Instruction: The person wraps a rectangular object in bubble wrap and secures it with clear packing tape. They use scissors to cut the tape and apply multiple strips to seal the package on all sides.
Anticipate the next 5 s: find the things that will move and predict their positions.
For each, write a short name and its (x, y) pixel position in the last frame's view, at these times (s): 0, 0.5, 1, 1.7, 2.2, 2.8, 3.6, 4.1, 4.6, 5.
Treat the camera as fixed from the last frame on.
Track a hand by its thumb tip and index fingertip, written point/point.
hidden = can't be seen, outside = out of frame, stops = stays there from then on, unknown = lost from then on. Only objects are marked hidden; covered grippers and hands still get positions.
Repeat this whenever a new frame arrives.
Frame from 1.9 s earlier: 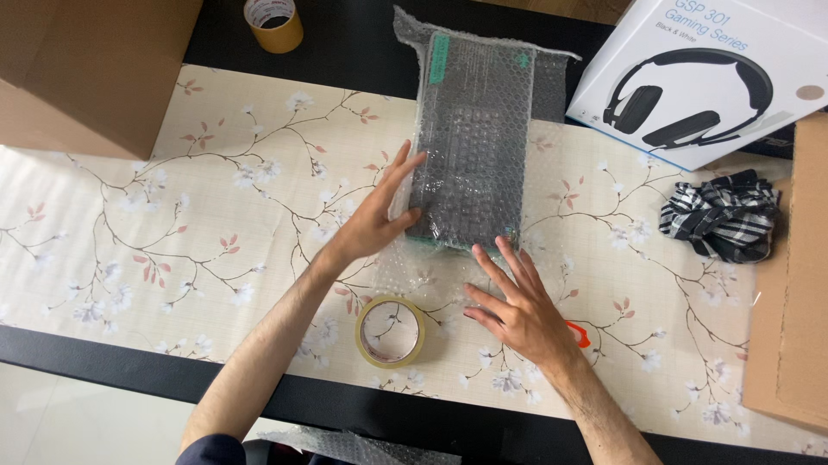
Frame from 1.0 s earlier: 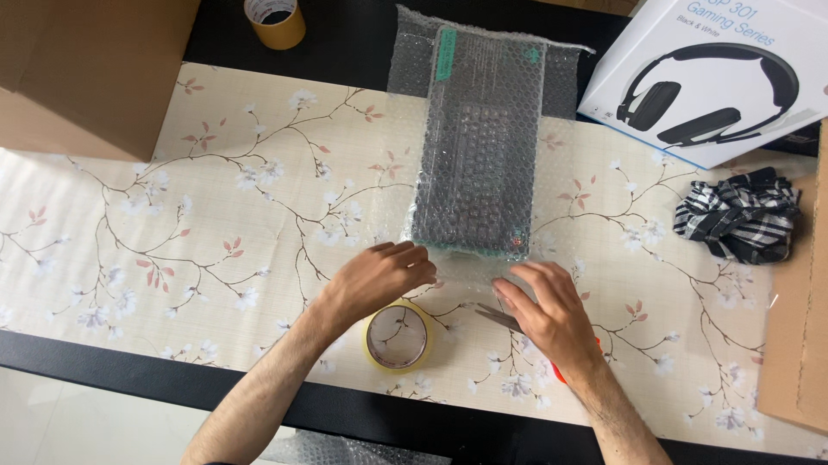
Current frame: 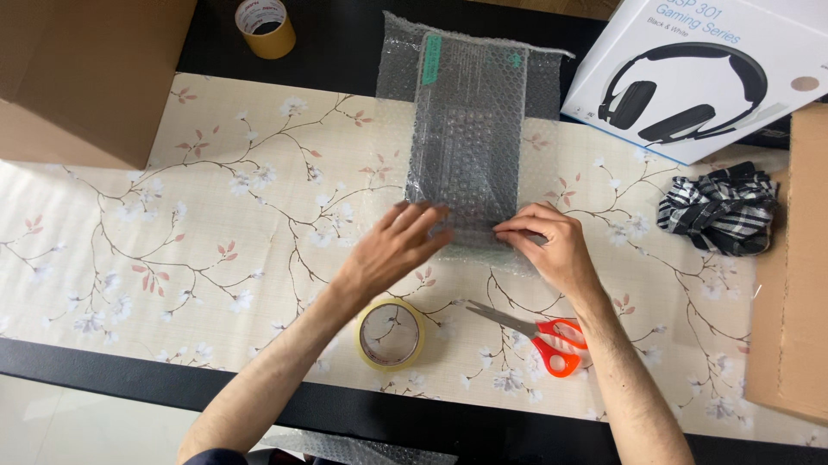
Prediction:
clear packing tape roll: (391, 333) (391, 333) (430, 323) (460, 305) (465, 303) (476, 294) (476, 292) (454, 294) (455, 294) (474, 293)
left hand: (432, 239)/(447, 232) (455, 236)/(456, 228) (439, 238)/(445, 229) (442, 237)/(438, 242) (439, 244)/(445, 237) (441, 246)/(448, 242) (460, 275)/(474, 257) (455, 271)/(469, 258) (455, 271)/(469, 258) (456, 291)/(455, 266)
right hand: (499, 234)/(496, 229) (432, 295)/(431, 281) (433, 312)/(427, 291) (455, 314)/(461, 296) (453, 323)/(465, 292) (474, 321)/(477, 302) (476, 314)/(473, 289) (472, 308)/(469, 293) (473, 308)/(465, 294) (471, 315)/(491, 281)

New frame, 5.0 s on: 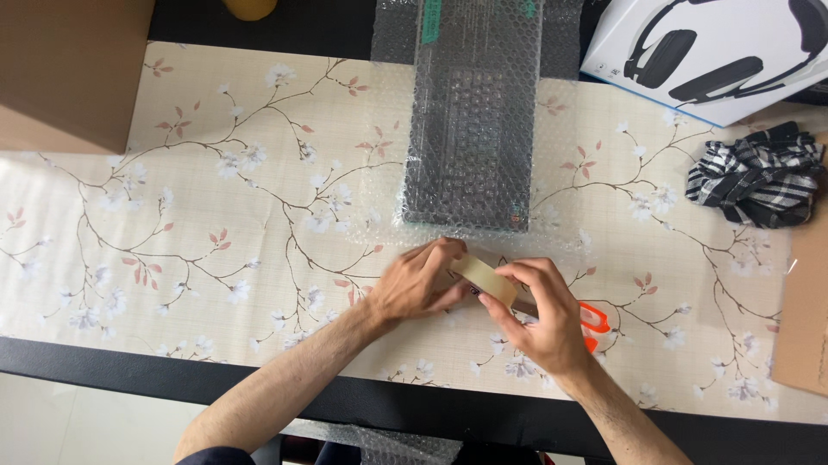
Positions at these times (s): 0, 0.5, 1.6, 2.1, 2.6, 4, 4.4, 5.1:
clear packing tape roll: (483, 280) (464, 288) (464, 290) (463, 289) (464, 288) (467, 291) (464, 299) (456, 288)
left hand: (463, 276)/(461, 250) (450, 273)/(487, 240) (461, 263)/(469, 256) (461, 265)/(468, 261) (460, 263)/(467, 257) (450, 293)/(464, 273) (466, 271)/(476, 263) (452, 259)/(470, 253)
right hand: (479, 304)/(500, 268) (489, 296)/(491, 276) (464, 321)/(466, 299) (470, 316)/(472, 303) (467, 312)/(477, 301) (494, 288)/(482, 282) (472, 312)/(468, 286) (468, 313)/(469, 296)

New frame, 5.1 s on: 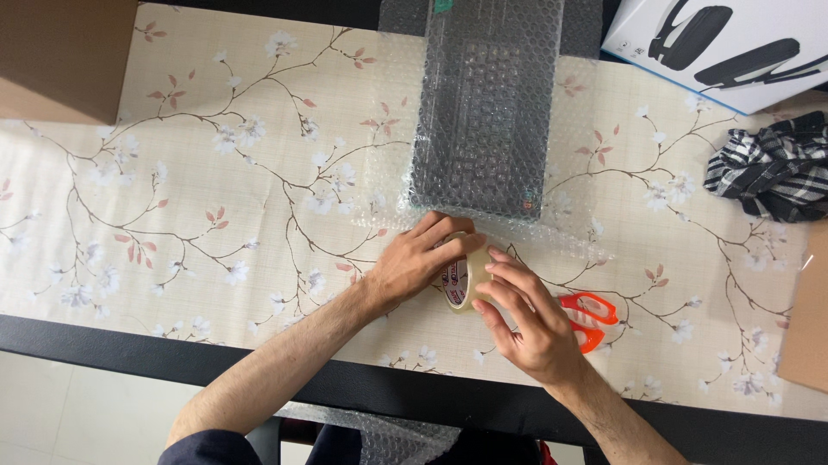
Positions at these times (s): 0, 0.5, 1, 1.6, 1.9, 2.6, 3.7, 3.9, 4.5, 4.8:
left hand: (460, 244)/(480, 238) (458, 245)/(481, 239) (458, 246)/(480, 237) (469, 250)/(479, 239) (469, 250)/(480, 240) (470, 248)/(481, 238) (469, 242)/(481, 235) (466, 242)/(481, 234) (472, 269)/(463, 245) (465, 301)/(468, 277)
right hand: (476, 301)/(479, 284) (479, 301)/(477, 291) (476, 302)/(483, 283) (477, 299)/(487, 283) (477, 298)/(485, 281) (475, 297)/(486, 281) (474, 309)/(479, 285) (477, 305)/(479, 280) (504, 283)/(497, 254) (509, 276)/(501, 257)

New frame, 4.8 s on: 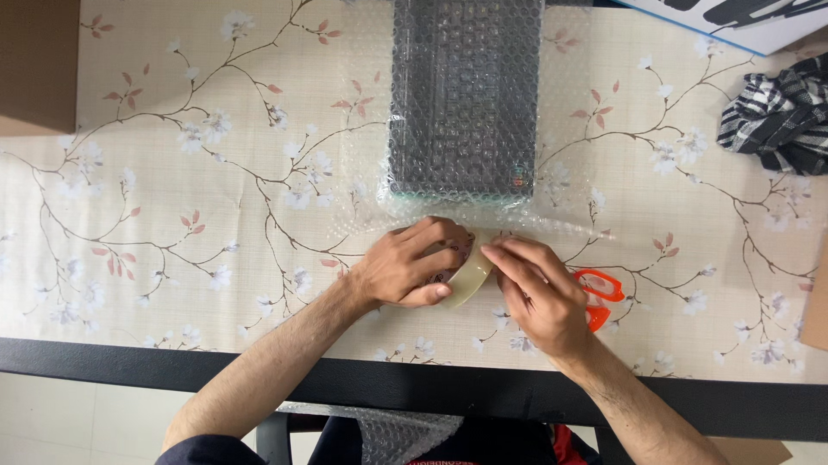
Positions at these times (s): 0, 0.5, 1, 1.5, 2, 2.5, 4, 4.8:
clear packing tape roll: (463, 274) (451, 267) (450, 274) (453, 275) (453, 269) stops
left hand: (450, 295)/(455, 267) (458, 260)/(461, 243) (460, 265)/(460, 237) (460, 256)/(465, 235) (449, 249)/(452, 230) (451, 243)/(452, 225) stops
right hand: (500, 262)/(488, 244) (461, 305)/(468, 257) (445, 313)/(442, 293) (455, 313)/(454, 270) (466, 301)/(456, 283) (465, 292)/(461, 276) (467, 295)/(472, 289) (462, 293)/(473, 280)

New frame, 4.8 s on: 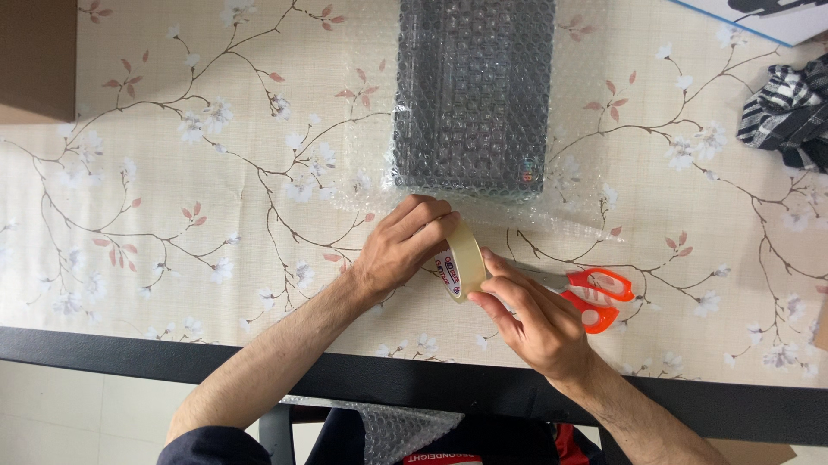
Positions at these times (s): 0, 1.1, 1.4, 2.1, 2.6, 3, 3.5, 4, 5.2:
clear packing tape roll: (461, 261) (458, 264) (456, 267) (456, 269) (455, 270) (455, 266) (455, 268) (453, 271) (453, 276)
right hand: (468, 292)/(480, 280) (488, 287)/(485, 284) (487, 284)/(481, 273) (505, 275)/(498, 286) (487, 284)/(484, 273) (497, 276)/(493, 275) (486, 283)/(488, 276) (489, 278)/(493, 282) (465, 323)/(477, 314)

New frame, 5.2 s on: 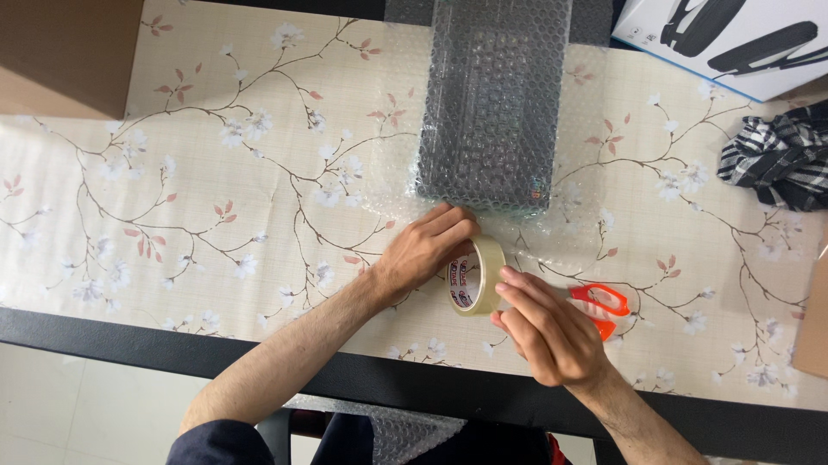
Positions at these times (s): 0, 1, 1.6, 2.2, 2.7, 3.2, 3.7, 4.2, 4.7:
clear packing tape roll: (475, 276) (500, 308) (501, 295) (501, 288) (491, 275) (484, 276) (486, 270) (480, 261) (487, 248)
bubble-wrapped keyboard box: (494, 81) (499, 86) (501, 83) (506, 76) (504, 72) (502, 69) (500, 68) (497, 59) (498, 57)
left hand: (480, 244)/(472, 240) (477, 202)/(486, 183) (481, 216)/(484, 211) (486, 192)/(476, 185) (467, 204)/(480, 197) (477, 230)/(498, 204) (476, 241)/(494, 215) (482, 236)/(484, 223) (482, 226)/(478, 217)
right hand: (489, 314)/(498, 309) (515, 287)/(522, 283) (522, 248)/(528, 259) (510, 237)/(517, 244) (510, 222)/(516, 224) (510, 224)/(518, 228) (493, 220)/(506, 224) (497, 186)/(507, 188) (493, 158)/(503, 162)

